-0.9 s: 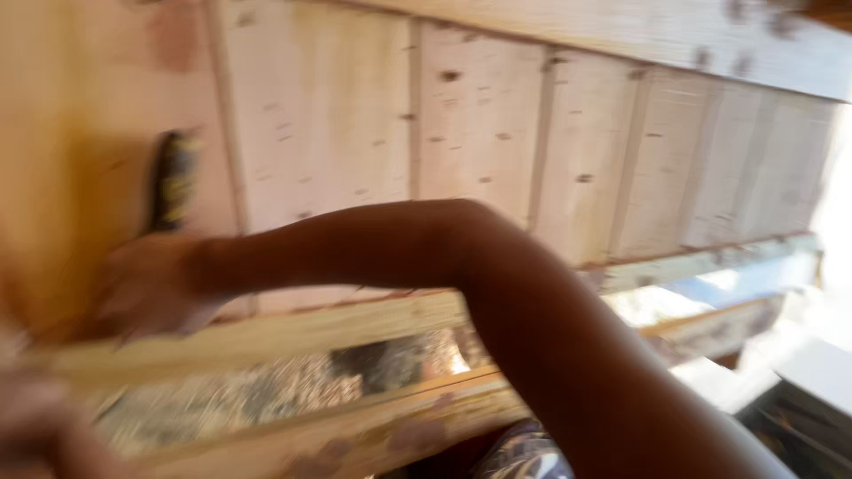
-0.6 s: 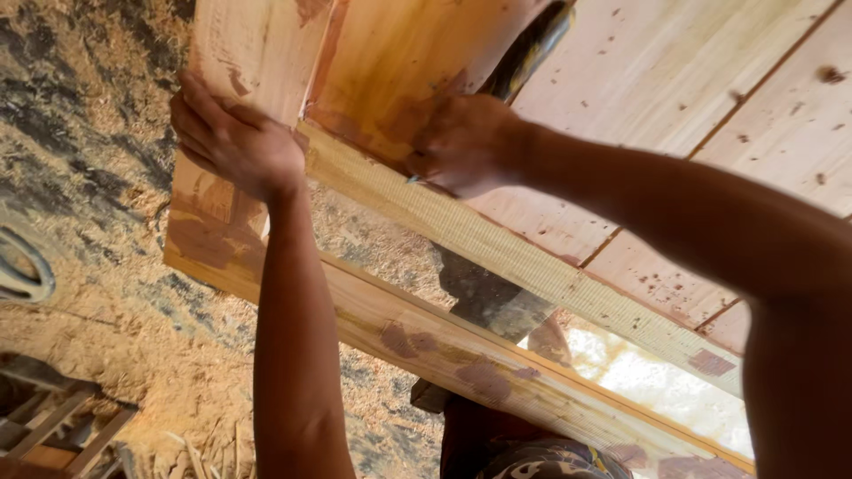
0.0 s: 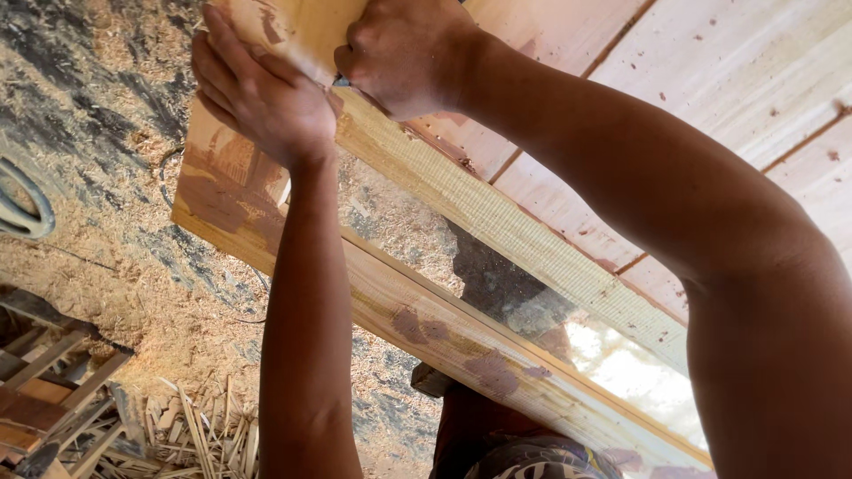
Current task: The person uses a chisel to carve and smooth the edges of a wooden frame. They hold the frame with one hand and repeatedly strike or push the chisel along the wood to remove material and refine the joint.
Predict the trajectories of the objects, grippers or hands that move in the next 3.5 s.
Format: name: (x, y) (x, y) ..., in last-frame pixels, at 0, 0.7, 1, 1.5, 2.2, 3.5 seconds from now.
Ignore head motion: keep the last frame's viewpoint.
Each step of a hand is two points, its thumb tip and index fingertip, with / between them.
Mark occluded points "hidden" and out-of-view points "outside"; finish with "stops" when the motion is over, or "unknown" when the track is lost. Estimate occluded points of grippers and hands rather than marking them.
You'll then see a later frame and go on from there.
black and yellow chisel-like cutting tool: (419, 16) (558, 56) (406, 32) (454, 51) (596, 91) (693, 222)
right hand: (379, 64)/(382, 61) (495, 138)/(518, 128) (400, 79)/(410, 78) (418, 112)/(434, 94) (502, 155)/(530, 155) (554, 232)/(593, 234)

